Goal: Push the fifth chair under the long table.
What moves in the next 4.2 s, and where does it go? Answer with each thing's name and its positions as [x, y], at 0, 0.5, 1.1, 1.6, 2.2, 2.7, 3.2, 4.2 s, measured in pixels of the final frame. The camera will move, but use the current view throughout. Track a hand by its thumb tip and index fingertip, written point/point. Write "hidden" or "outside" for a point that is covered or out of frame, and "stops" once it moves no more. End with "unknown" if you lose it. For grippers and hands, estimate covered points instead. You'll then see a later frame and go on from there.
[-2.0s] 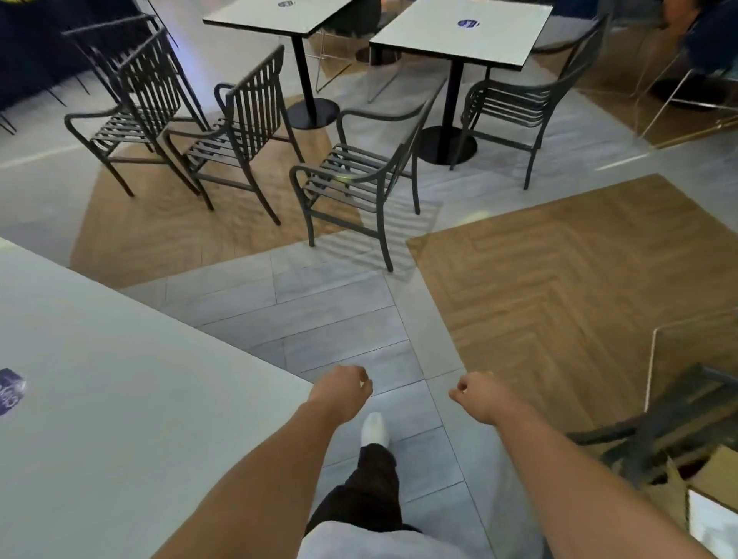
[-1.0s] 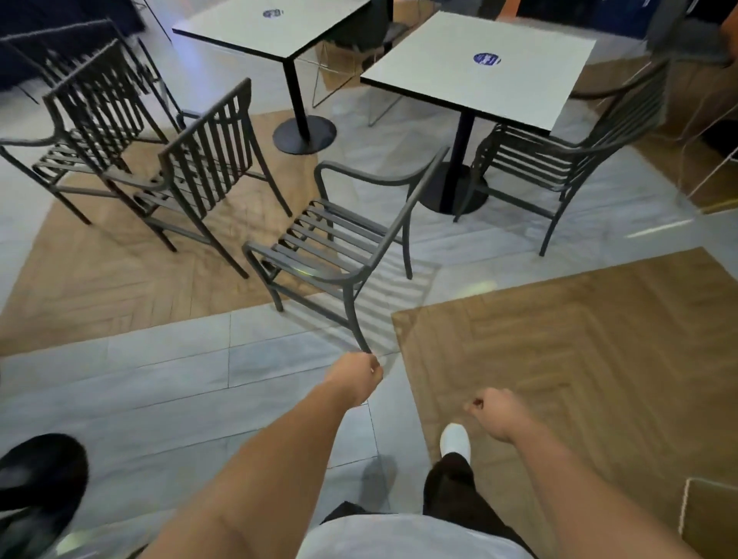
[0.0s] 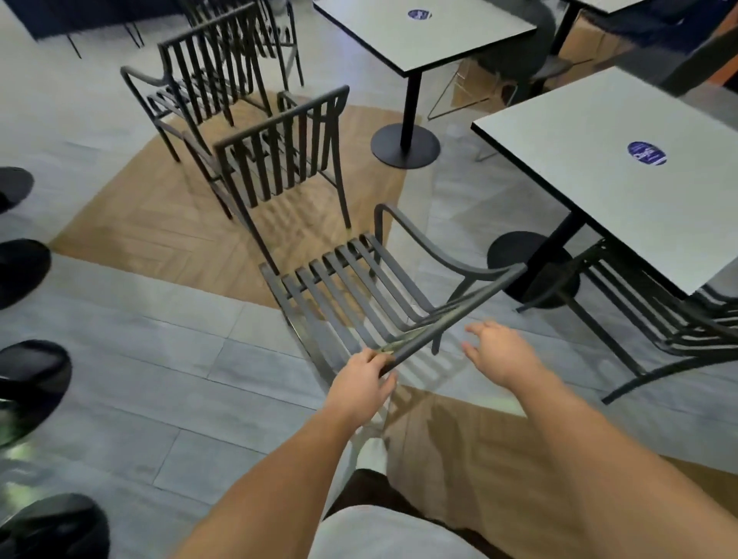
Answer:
dark gray slatted armchair: [367, 300] [367, 314] [371, 316] [370, 311] [359, 299] [344, 322] [337, 341] [308, 368]
left hand: [397, 371]/[392, 358] [399, 364]/[392, 356] [388, 359]/[388, 352] [398, 345]/[396, 337] [430, 317]/[422, 312] [437, 318]/[423, 314] [439, 304]/[423, 304] [414, 333]/[406, 330]
right hand: [467, 341]/[469, 325] [475, 309]/[468, 293] [479, 295]/[471, 302] [476, 271]/[467, 279] [459, 223]/[452, 235] [427, 225]/[426, 234] [394, 218]/[394, 228] [352, 239]/[354, 250]

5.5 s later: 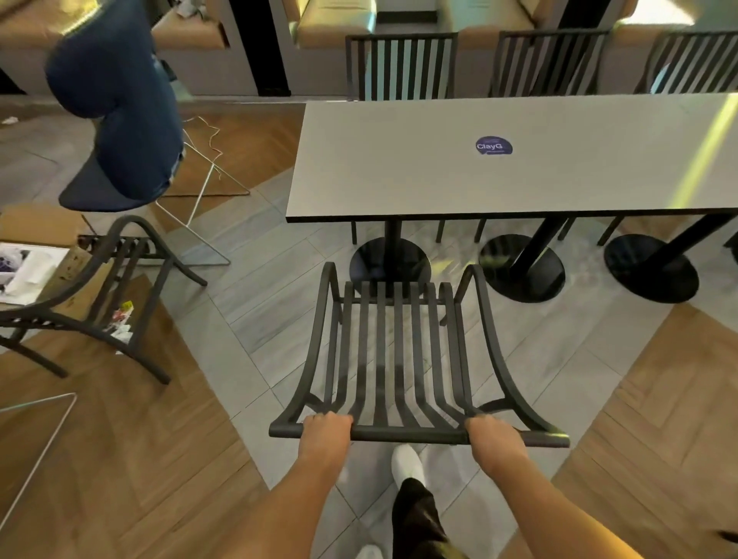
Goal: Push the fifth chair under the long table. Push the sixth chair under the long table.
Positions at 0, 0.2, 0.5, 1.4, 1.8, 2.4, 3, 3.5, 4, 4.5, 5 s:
dark gray slatted armchair: [400, 363] [401, 349] [399, 338] [403, 316] stops
left hand: [340, 428]/[346, 423] [347, 401]/[353, 394] [349, 385]/[357, 374] [485, 432]/[483, 416] outside outside outside outside outside outside outside
right hand: [482, 435]/[472, 429] [480, 404]/[471, 398] [473, 378]/[468, 371] [552, 464]/[552, 443] outside outside outside outside outside outside outside

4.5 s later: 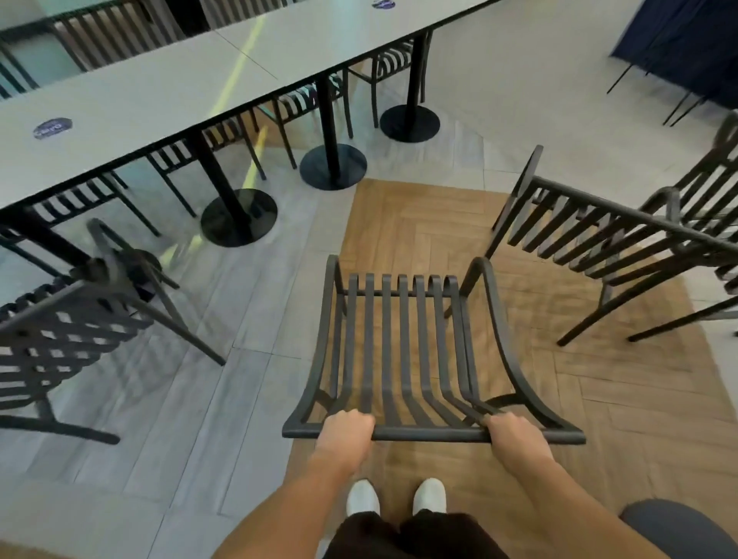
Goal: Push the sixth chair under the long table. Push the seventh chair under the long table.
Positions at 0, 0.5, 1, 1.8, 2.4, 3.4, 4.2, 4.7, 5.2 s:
dark gray slatted armchair: [406, 360] [380, 347] [372, 331] [313, 270] [274, 229] [254, 210] stops
left hand: [363, 432]/[365, 429] [348, 429]/[352, 426] [363, 413]/[369, 407] [291, 310]/[299, 307] [236, 240]/[245, 241] [231, 198]/[233, 198] [316, 190]/[317, 192] [460, 200]/[457, 204] [590, 218]/[591, 213]
right hand: [487, 436]/[479, 431] [470, 392]/[461, 391] [465, 347]/[459, 349] [381, 259]/[374, 261] [321, 194]/[317, 199] [292, 159]/[287, 163] [377, 188]/[373, 186] [510, 210]/[505, 210] [660, 228]/[652, 221]

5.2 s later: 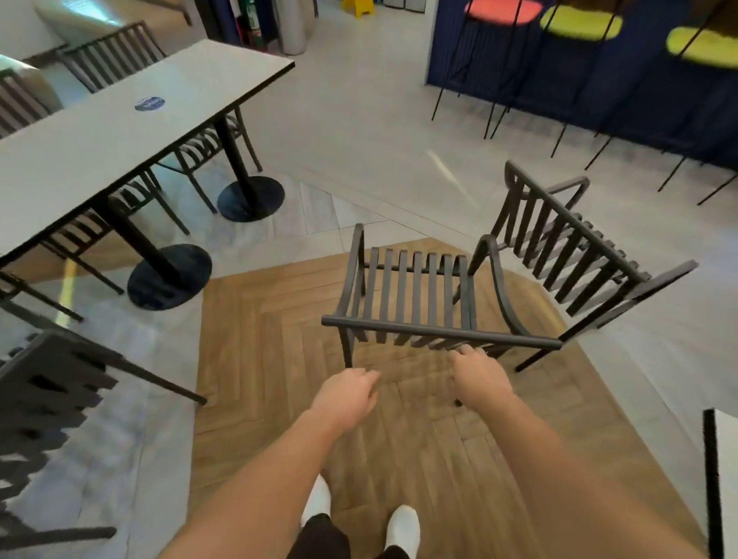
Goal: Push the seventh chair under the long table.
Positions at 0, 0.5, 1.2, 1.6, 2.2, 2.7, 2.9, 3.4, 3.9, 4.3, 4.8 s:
dark gray slatted armchair: [421, 302] [419, 307] [415, 306] [393, 305] [354, 310] [326, 301] [307, 297] [259, 283] [221, 259] [198, 253] [193, 252]
left hand: [377, 388]/[382, 370] [380, 331]/[391, 312] [375, 320]/[382, 322] [383, 333]/[389, 332] [362, 341]/[365, 335] [338, 319]/[338, 315] [315, 308]/[317, 305] [252, 286]/[257, 286] [204, 250]/[209, 250] [176, 243]/[179, 241] [181, 233]/[184, 232]
right hand: [456, 371]/[450, 353] [479, 343]/[474, 325] [484, 325]/[478, 324] [480, 299]/[474, 301] [440, 279]/[435, 284] [401, 254]/[397, 259] [376, 245]/[370, 249] [312, 227]/[309, 230] [258, 196]/[258, 201] [229, 189]/[230, 195] [227, 189]/[226, 193]

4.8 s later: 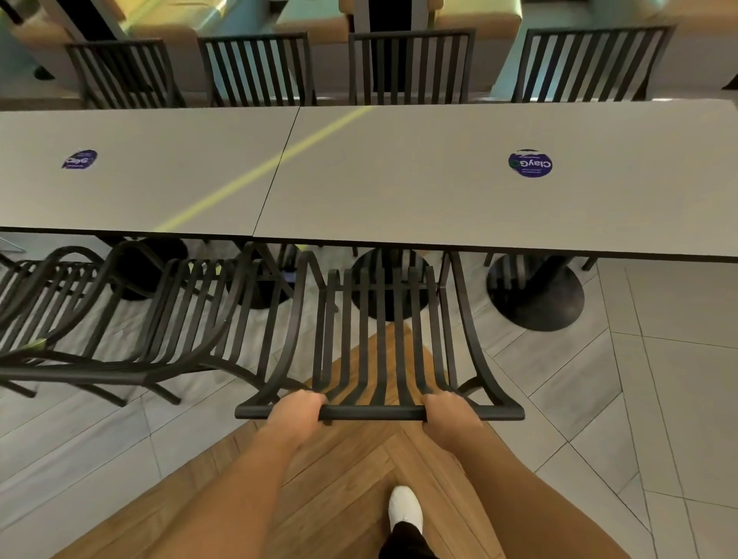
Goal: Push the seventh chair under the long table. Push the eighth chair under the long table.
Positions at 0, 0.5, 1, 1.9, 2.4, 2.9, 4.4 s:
dark gray slatted armchair: [378, 343] [377, 337] [356, 334] stops
left hand: [315, 414]/[328, 405] [387, 423]/[395, 405] outside outside unknown
right hand: [428, 415]/[424, 410] [457, 441]/[454, 418] outside unknown

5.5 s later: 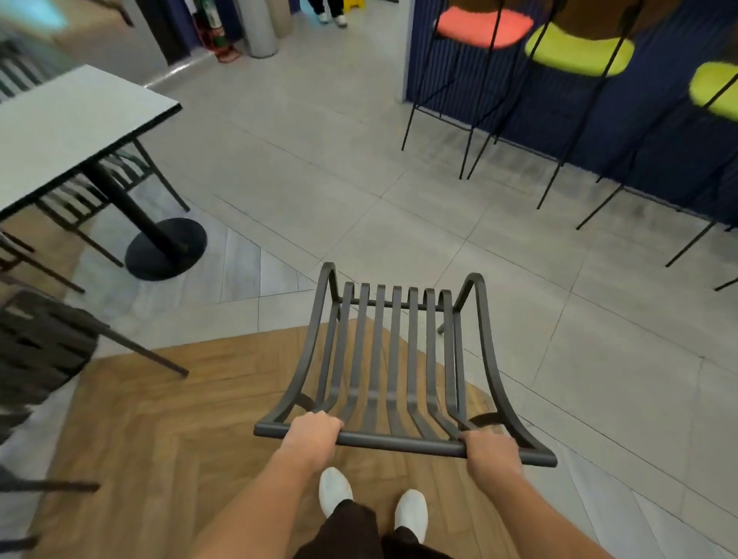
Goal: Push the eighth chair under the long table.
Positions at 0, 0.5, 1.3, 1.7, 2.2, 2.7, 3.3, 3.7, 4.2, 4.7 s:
dark gray slatted armchair: [394, 367] [321, 361] [289, 327] [267, 304] [213, 276] [186, 245] [171, 225] [170, 225] [173, 230] [173, 230]
left hand: [322, 431]/[337, 424] [261, 449]/[276, 437] [262, 401]/[269, 391] [251, 361]/[254, 355] [189, 316]/[193, 315] [159, 265]/[165, 267] [140, 232]/[148, 235] [161, 223]/[155, 232] [158, 166]/[159, 180] [216, 115]/[218, 122]
right hand: [468, 450]/[455, 442] [401, 407]/[391, 402] [369, 324]/[356, 326] [342, 278]/[333, 287] [274, 234]/[266, 246] [240, 198]/[234, 212] [216, 171]/[213, 183] [208, 181]/[206, 183] [189, 154]/[200, 159] [242, 95]/[250, 103]

